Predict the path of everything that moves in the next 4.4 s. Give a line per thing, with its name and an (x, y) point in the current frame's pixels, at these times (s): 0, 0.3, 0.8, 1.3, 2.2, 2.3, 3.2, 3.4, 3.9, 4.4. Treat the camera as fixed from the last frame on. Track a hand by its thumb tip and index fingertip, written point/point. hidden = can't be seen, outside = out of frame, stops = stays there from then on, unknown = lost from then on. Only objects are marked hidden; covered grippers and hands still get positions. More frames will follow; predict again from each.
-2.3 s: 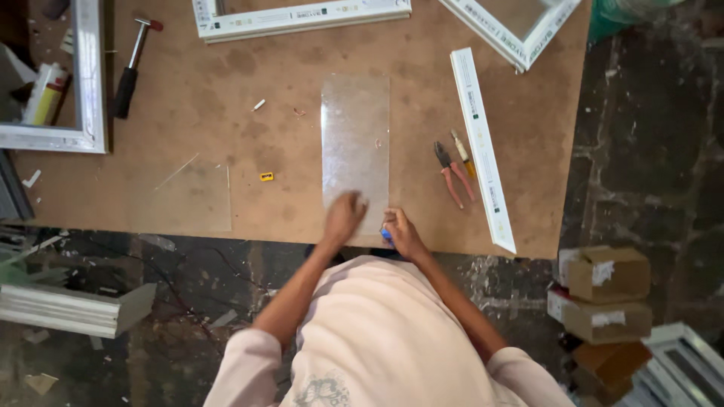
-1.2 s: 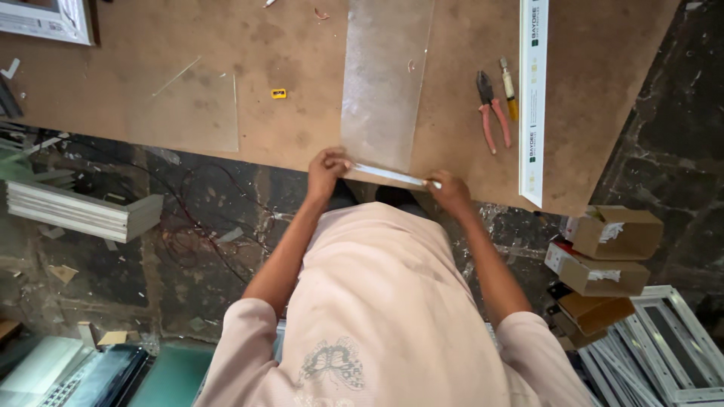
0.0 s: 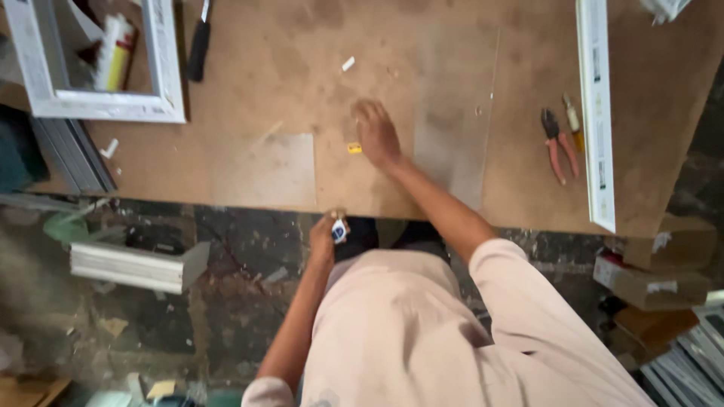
blue tape measure: (339, 231) (342, 216) (401, 212) (420, 210) (408, 196) stops
short white pencil: (348, 63) (347, 69) (426, 191) (477, 197) (496, 185) (497, 184) (447, 200) (442, 201) (464, 217) (459, 215)
left hand: (335, 207)/(347, 209) (354, 214)/(346, 199) (401, 218)/(401, 196) (429, 209)/(424, 194) (426, 192)/(416, 184) (423, 194)/(413, 188) (425, 192)/(423, 183) stops
right hand: (356, 121)/(349, 108) (350, 69)/(348, 59) (420, 204)/(417, 195) (466, 206)/(465, 202) (479, 189)/(485, 187) (481, 188)/(486, 186) (456, 208)/(469, 201) (441, 205)/(450, 198) (468, 217)/(460, 220) (456, 212)/(463, 211)

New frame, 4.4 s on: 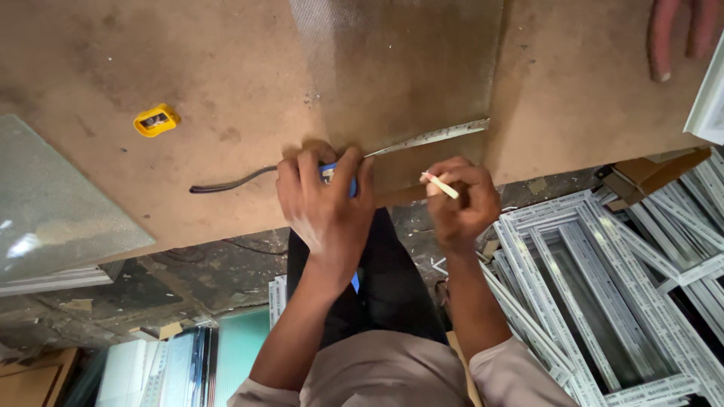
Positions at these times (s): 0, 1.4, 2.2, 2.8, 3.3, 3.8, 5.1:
blue tape measure: (336, 176) (336, 177) (336, 177) (336, 178) (334, 175) (334, 175) outside
short white pencil: (440, 184) (420, 170) (412, 169) (412, 170) (434, 184) (428, 183) outside
left hand: (367, 160)/(355, 151) (367, 162)/(356, 154) (367, 161)/(357, 153) (369, 162)/(356, 153) (366, 161)/(355, 152) (364, 160)/(354, 151) outside
right hand: (434, 180)/(447, 177) (415, 167)/(420, 163) (404, 166)/(409, 161) (406, 168)/(410, 164) (423, 177)/(433, 179) (419, 181)/(428, 180) outside

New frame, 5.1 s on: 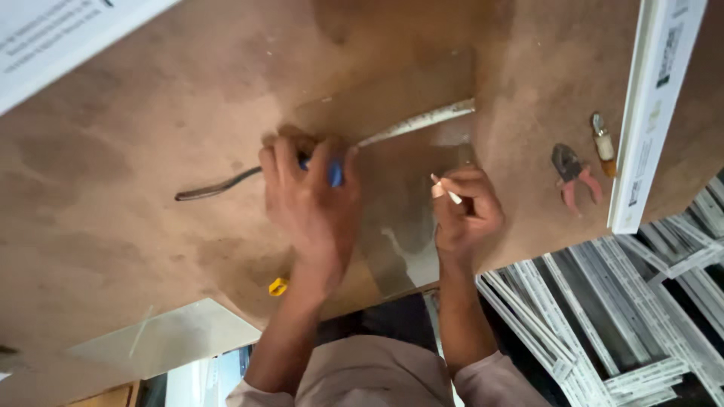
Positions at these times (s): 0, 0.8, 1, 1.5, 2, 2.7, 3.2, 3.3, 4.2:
short white pencil: (447, 190) (430, 176) (433, 176) (397, 170) (403, 165) (401, 167) (408, 175) (409, 178) (418, 179)
right hand: (435, 186)/(444, 186) (418, 169)/(427, 168) (421, 172)/(428, 170) (392, 169)/(396, 165) (395, 158)/(401, 155) (394, 161)/(398, 158) (396, 167)/(404, 165) (399, 169)/(407, 170) (409, 172)/(414, 173)

